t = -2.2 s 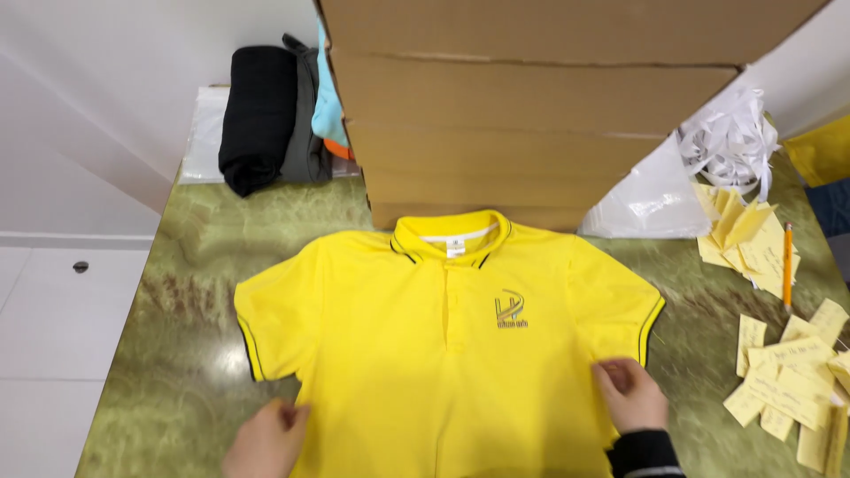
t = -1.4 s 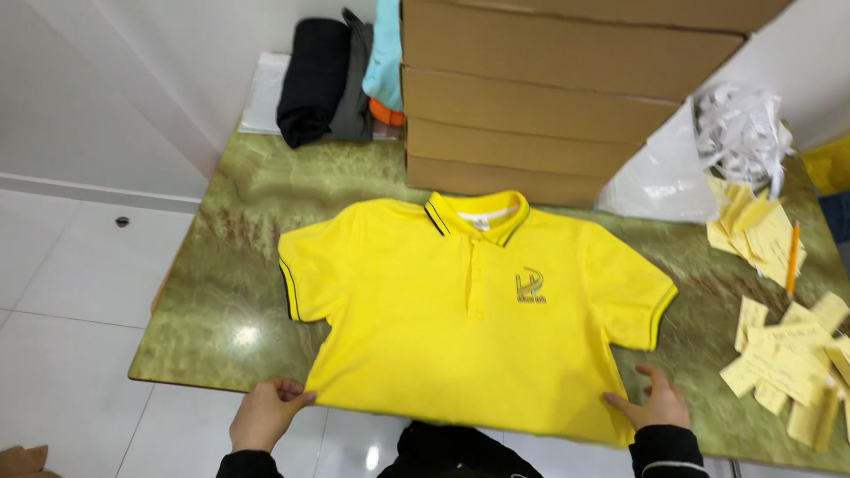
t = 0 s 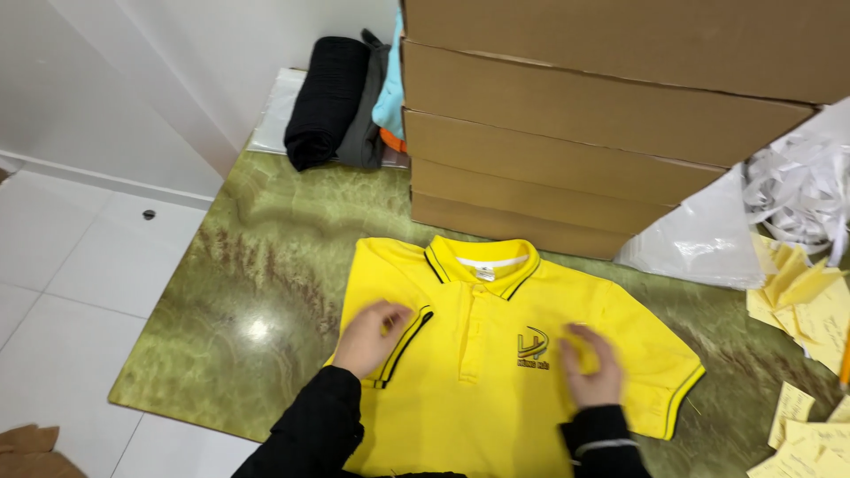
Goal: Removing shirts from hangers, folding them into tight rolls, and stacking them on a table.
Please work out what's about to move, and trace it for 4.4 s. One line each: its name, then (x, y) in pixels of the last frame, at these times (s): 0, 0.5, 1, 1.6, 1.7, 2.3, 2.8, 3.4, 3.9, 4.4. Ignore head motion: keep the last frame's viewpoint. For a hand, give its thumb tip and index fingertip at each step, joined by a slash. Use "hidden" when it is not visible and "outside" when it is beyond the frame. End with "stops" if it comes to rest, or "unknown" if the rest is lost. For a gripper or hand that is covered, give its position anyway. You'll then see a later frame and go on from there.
yellow polo shirt: (478, 372) (482, 379) (466, 372) (463, 369) (462, 371) (460, 392) (451, 407) (452, 390) (463, 390) (457, 384)
left hand: (405, 318)/(409, 313) (387, 295)/(380, 263) (382, 295)/(368, 266) (364, 265)/(365, 254) (347, 271)/(356, 261) (371, 343)/(370, 313) (330, 386)/(336, 377) (346, 367)/(336, 339) (354, 384)/(339, 367) (354, 355)/(344, 332)
right hand: (565, 345)/(574, 331) (650, 380)/(666, 402) (537, 368)/(551, 336) (597, 302)/(606, 288) (613, 316)/(618, 303) (574, 374)/(570, 332) (586, 430)/(574, 423) (575, 385)/(580, 365) (587, 423)/(588, 411) (578, 379)/(580, 360)

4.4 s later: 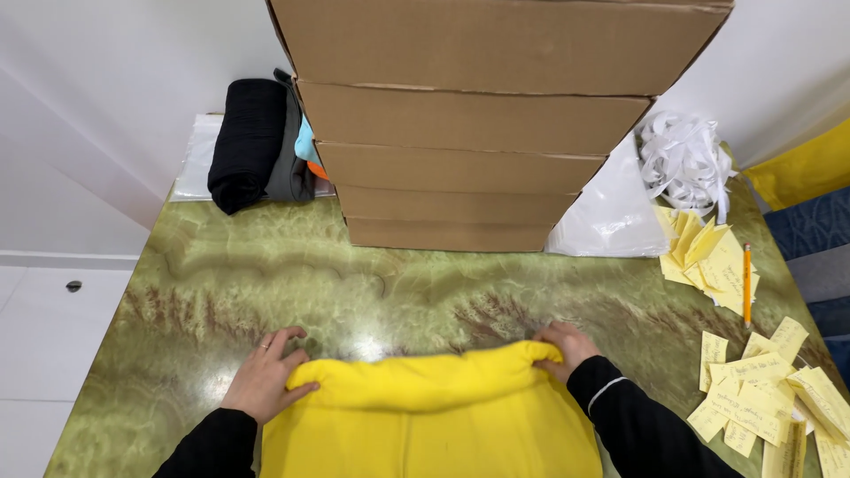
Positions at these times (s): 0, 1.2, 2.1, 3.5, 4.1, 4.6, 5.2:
yellow polo shirt: (425, 396) (425, 414) (424, 421) (403, 404) (522, 353) (480, 341) (223, 202)
left hand: (316, 389)/(303, 367) (275, 408)/(291, 384) (304, 451)/(286, 424) (303, 447)/(298, 438) (526, 354)/(534, 334) (483, 358)/(459, 340) (210, 168)/(219, 181)
right hand: (538, 366)/(536, 347) (561, 389)/(558, 369) (554, 427)/(571, 401) (427, 405)/(427, 375) (506, 376)/(504, 374) (491, 331)/(482, 342) (324, 254)/(322, 254)

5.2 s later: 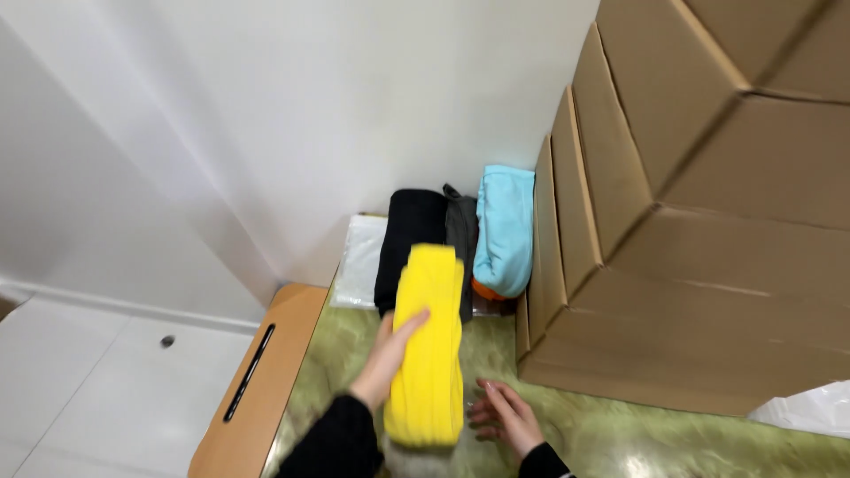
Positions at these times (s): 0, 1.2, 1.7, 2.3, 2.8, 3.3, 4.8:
yellow polo shirt: (428, 345) (447, 215) (446, 216) (446, 225) (446, 225) hidden hidden
left hand: (428, 313)/(405, 309) (461, 200)/(451, 177) (465, 234)/(448, 203) (473, 348)/(477, 323) outside outside unknown
right hand: (490, 390)/(478, 383) (489, 209)/(495, 196) (486, 213)/(489, 199) (613, 441)/(613, 419) outside unknown

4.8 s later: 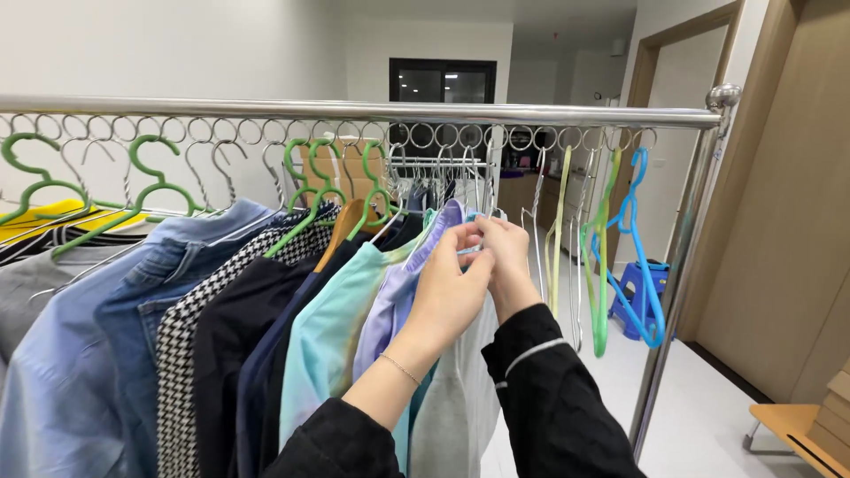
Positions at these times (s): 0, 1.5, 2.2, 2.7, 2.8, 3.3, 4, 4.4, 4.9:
light grey LAAS T-shirt: (454, 392) (495, 406) outside outside outside outside outside outside hidden
silver wire hanger: (494, 226) (567, 249) (529, 265) hidden hidden hidden hidden hidden hidden
left hand: (488, 254)/(474, 229) (510, 335)/(477, 351) (503, 390)/(507, 405) outside outside outside outside unknown
right hand: (474, 220)/(475, 224) (559, 221)/(562, 235) (576, 381)/(572, 389) outside outside outside outside outside outside

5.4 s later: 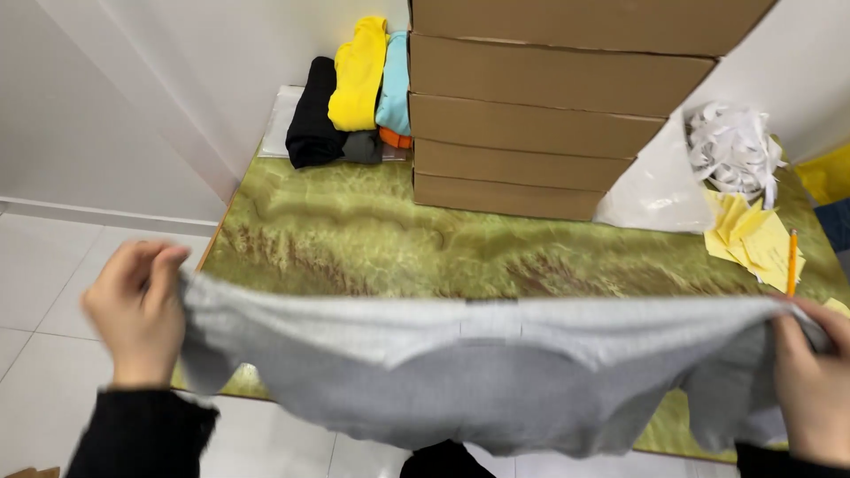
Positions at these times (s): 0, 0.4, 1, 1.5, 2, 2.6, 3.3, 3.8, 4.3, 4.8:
light grey LAAS T-shirt: (478, 372) (456, 323) (459, 333) (462, 334) (462, 334) (461, 328) (471, 332) (459, 326) (454, 333) (458, 320)
left hand: (177, 251)/(186, 259) (324, 219)/(313, 225) (317, 237)/(303, 234) (396, 238)/(397, 214) (289, 291)/(256, 261) (275, 274)/(263, 283) (385, 270)/(385, 264) (368, 264)/(365, 237) (349, 247)/(336, 250) (394, 240)/(388, 225)
right hand: (777, 318)/(771, 301) (591, 245)/(607, 249) (604, 263)/(613, 266) (534, 246)/(534, 231) (651, 336)/(698, 349) (644, 312)/(672, 333) (649, 319)/(671, 318) (556, 300)/(556, 284) (576, 268)/(589, 269) (523, 306)/(535, 292)

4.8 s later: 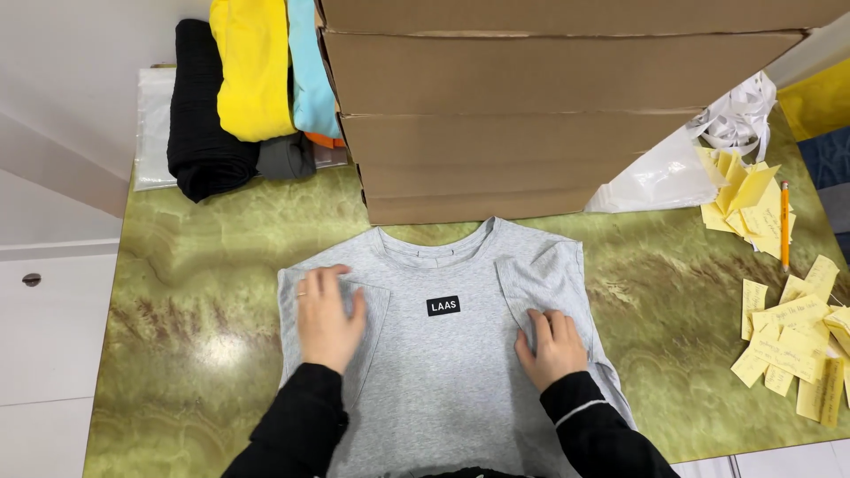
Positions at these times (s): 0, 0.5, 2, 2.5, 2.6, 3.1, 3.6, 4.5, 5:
light grey LAAS T-shirt: (449, 356) (449, 359) (447, 391) (445, 402) (448, 410) (448, 424) (451, 433) (454, 439) (442, 430)
left hand: (355, 292)/(343, 273) (346, 304)/(340, 290) (292, 364)/(293, 356) (296, 382)/(291, 364) (288, 402)/(287, 386) (303, 420)/(291, 395) (310, 437)/(294, 420) (313, 455)/(296, 412) (300, 452)/(280, 426)
right hand: (521, 331)/(532, 313) (532, 335)/(534, 311) (588, 315)/(580, 306) (579, 334)/(578, 316) (594, 349)/(589, 338) (581, 372)/(581, 343) (598, 391)/(598, 372) (594, 395)/(602, 368) (581, 389)/(590, 373)

